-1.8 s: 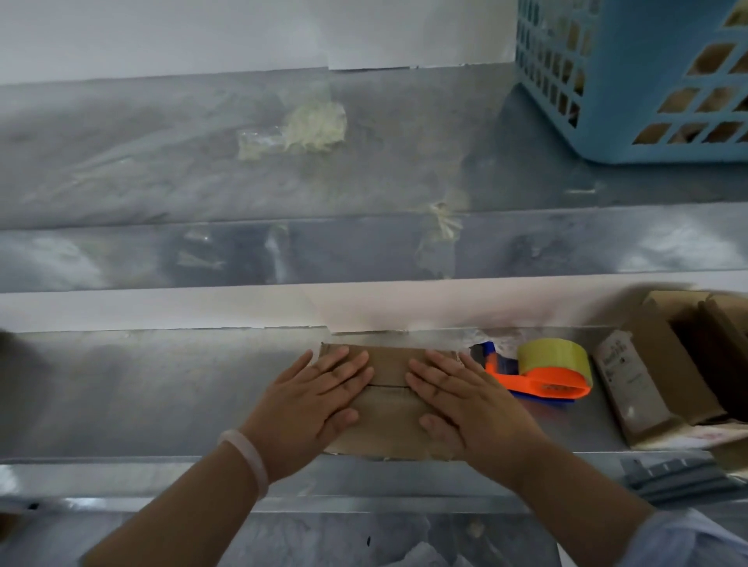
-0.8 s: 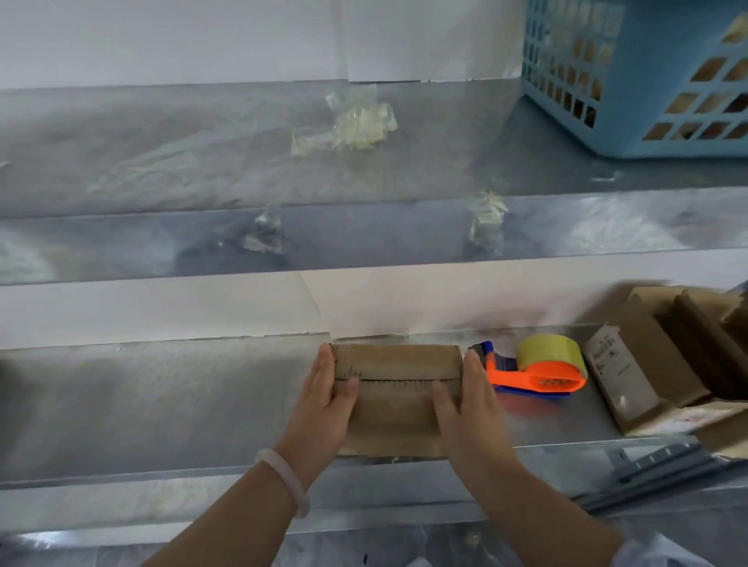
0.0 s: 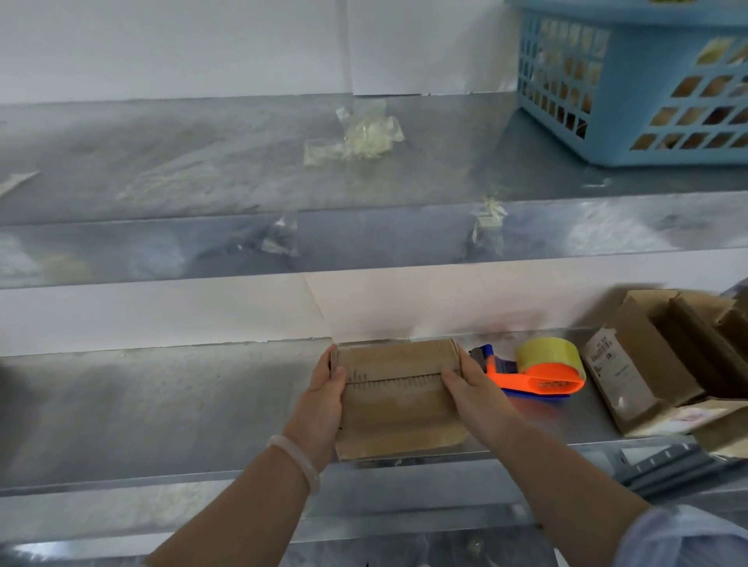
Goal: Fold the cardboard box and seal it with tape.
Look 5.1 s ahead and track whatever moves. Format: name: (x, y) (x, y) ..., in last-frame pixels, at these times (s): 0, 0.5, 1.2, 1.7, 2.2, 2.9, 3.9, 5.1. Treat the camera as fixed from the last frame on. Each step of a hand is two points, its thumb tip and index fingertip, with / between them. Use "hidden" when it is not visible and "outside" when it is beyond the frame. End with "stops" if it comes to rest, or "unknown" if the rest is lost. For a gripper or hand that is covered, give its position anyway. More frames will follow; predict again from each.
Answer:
small brown cardboard box with printed seam: (397, 397) (405, 389) (430, 378) (430, 378) (430, 378) (430, 378) (430, 378) (428, 385)
orange and blue tape dispenser: (534, 369) (534, 369) (534, 384) (543, 378) (565, 355) (559, 405) (565, 430) (566, 428)
left hand: (341, 363)/(341, 341) (415, 425)/(363, 376) (547, 383)/(543, 379) (548, 380)/(553, 385) (524, 363)/(549, 364) (479, 360)/(498, 374) (362, 424)/(370, 433) (446, 431)/(447, 409)
right hand: (440, 363)/(436, 339) (425, 401)/(436, 354) (542, 402)/(554, 365) (589, 400)/(583, 369) (622, 341)/(561, 340) (581, 400)/(538, 338) (580, 445)/(545, 384) (569, 438)/(539, 378)

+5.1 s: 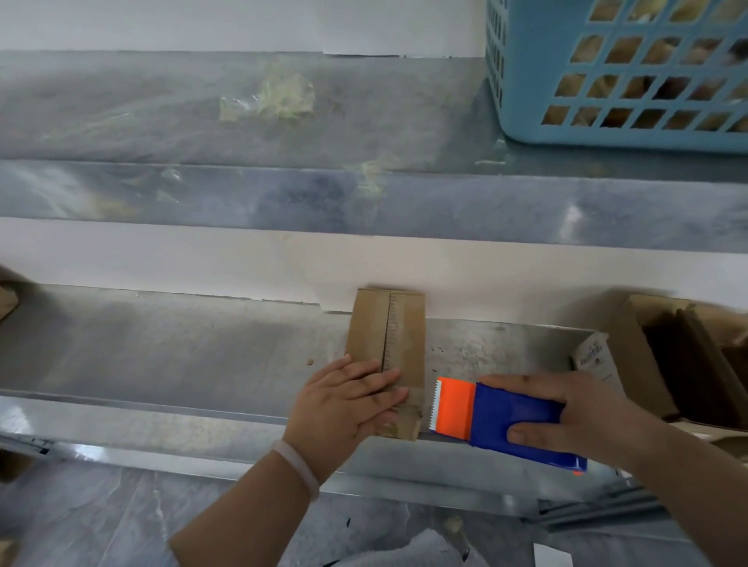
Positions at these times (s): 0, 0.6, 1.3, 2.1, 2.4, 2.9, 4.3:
small brown cardboard box with printed seam: (387, 360) (387, 358) (387, 353) (386, 355) (384, 356) (382, 358) (347, 375)
orange and blue tape dispenser: (506, 422) (502, 442) (518, 363) (479, 367) stops
left hand: (394, 405)/(404, 386) (395, 405)/(403, 386) (400, 407)/(404, 389) (402, 407)/(402, 388) (397, 409)/(398, 386) (348, 395)/(364, 353) (307, 330)/(308, 316)
right hand: (507, 432)/(486, 367) (482, 436)/(468, 381) (527, 401)/(508, 357) (421, 382)/(431, 366) (408, 408)/(409, 374) (420, 408)/(415, 368) (396, 365)/(421, 341)

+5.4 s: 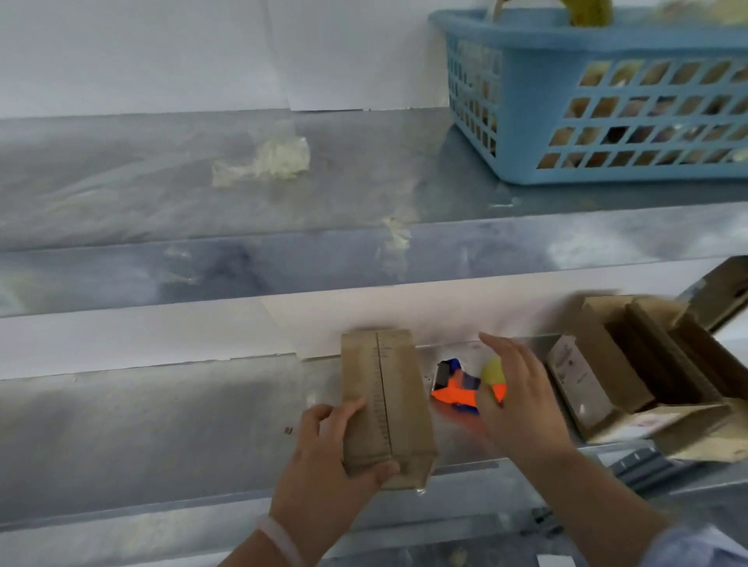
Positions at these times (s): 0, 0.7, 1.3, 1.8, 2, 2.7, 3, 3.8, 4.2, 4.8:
orange and blue tape dispenser: (473, 386) (498, 397) (558, 377) (580, 400) (562, 415) (508, 438) (534, 441) (510, 436) (512, 434) (565, 423)
left hand: (401, 470)/(367, 401) (500, 413)/(506, 414) (507, 383)/(521, 386) (424, 357)/(448, 368) (434, 361)/(452, 385) (401, 399)/(414, 414) (350, 403)/(356, 418) (340, 441)/(361, 473) (411, 436)/(406, 412) (421, 439)/(416, 422)
right hand: (482, 381)/(482, 332) (500, 424)/(500, 395) (564, 367)/(508, 370) (599, 393)/(531, 332) (571, 422)/(510, 352) (508, 454)/(468, 387) (549, 462)/(495, 389) (511, 450)/(483, 395) (511, 450)/(487, 393) (565, 441)/(532, 384)

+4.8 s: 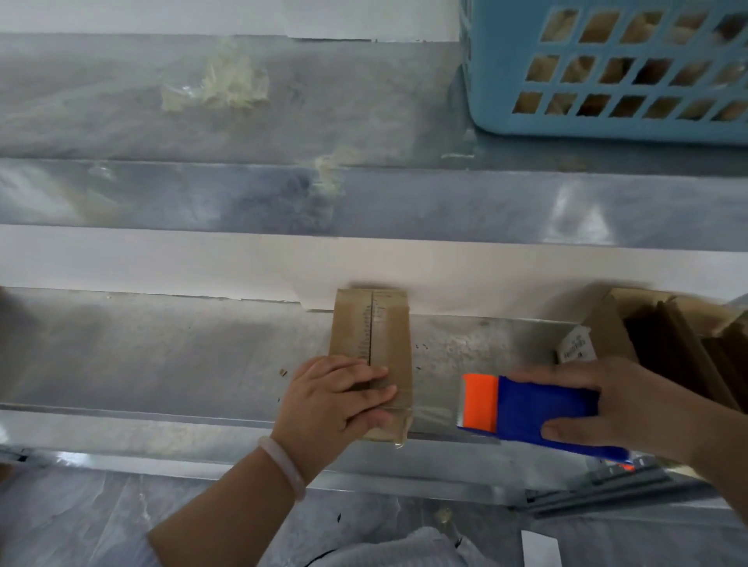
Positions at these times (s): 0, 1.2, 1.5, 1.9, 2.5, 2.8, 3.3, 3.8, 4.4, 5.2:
small brown cardboard box with printed seam: (372, 360) (371, 358) (368, 358) (366, 357) (364, 359) (361, 357) (369, 356) (337, 391) (328, 392) (346, 383)
orange and blue tape dispenser: (538, 414) (496, 374) (481, 379) stops
left hand: (392, 403)/(394, 386) (380, 409)/(385, 385) (381, 408)/(388, 385) (373, 399)/(388, 381) (353, 408)/(368, 372) (343, 398)/(338, 341) (344, 371)/(341, 341) (301, 344)/(285, 302) (310, 362)/(318, 330) (333, 347)/(321, 309)
right hand: (538, 432)/(514, 369) (476, 424)/(476, 390) (458, 415)/(446, 390) (414, 379)/(396, 380) (391, 405)/(386, 374) (398, 400)/(397, 356) (400, 375)/(405, 347) (385, 380)/(368, 363) (336, 378)/(357, 351) (372, 351)/(397, 326)

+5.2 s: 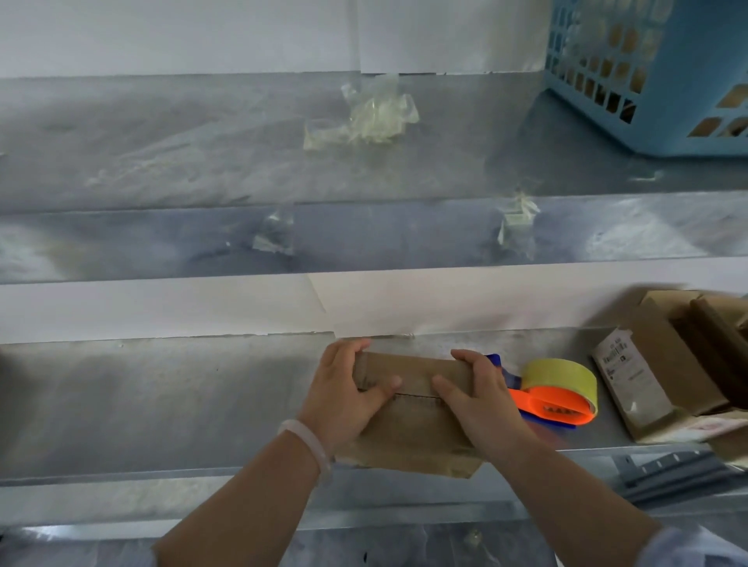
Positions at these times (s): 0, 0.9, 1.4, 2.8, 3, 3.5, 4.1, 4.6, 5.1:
small brown cardboard box with printed seam: (411, 413) (409, 410) (411, 412) outside outside outside outside outside hidden
left hand: (392, 376)/(371, 337) (362, 364)/(365, 335) (345, 346)/(357, 342) outside outside outside outside outside/(42, 356) (403, 564)/(440, 479)
right hand: (432, 376)/(450, 347) (455, 375)/(462, 345) (461, 379)/(462, 347) outside outside outside outside (14, 449)/(91, 378) outside/(529, 549)

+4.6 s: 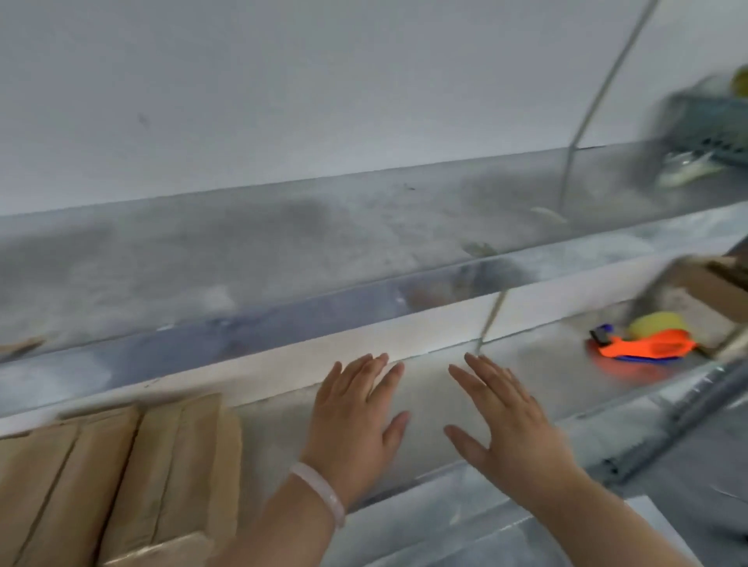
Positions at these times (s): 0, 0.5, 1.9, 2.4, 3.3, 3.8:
orange and blue tape dispenser: (644, 339) (644, 339) (652, 343) (672, 334) stops
cardboard box with white shipping label: (707, 295) (707, 295) (669, 317) stops
left hand: (405, 411)/(397, 371) (746, 399)/(731, 355) (677, 353)/(661, 328) (703, 303)/(673, 282) (661, 303)/(659, 284) (686, 318)/(648, 282)
right hand: (447, 428)/(452, 373) outside (743, 326)/(725, 325) (740, 295)/(713, 310) (746, 312)/(738, 289) outside/(735, 282)

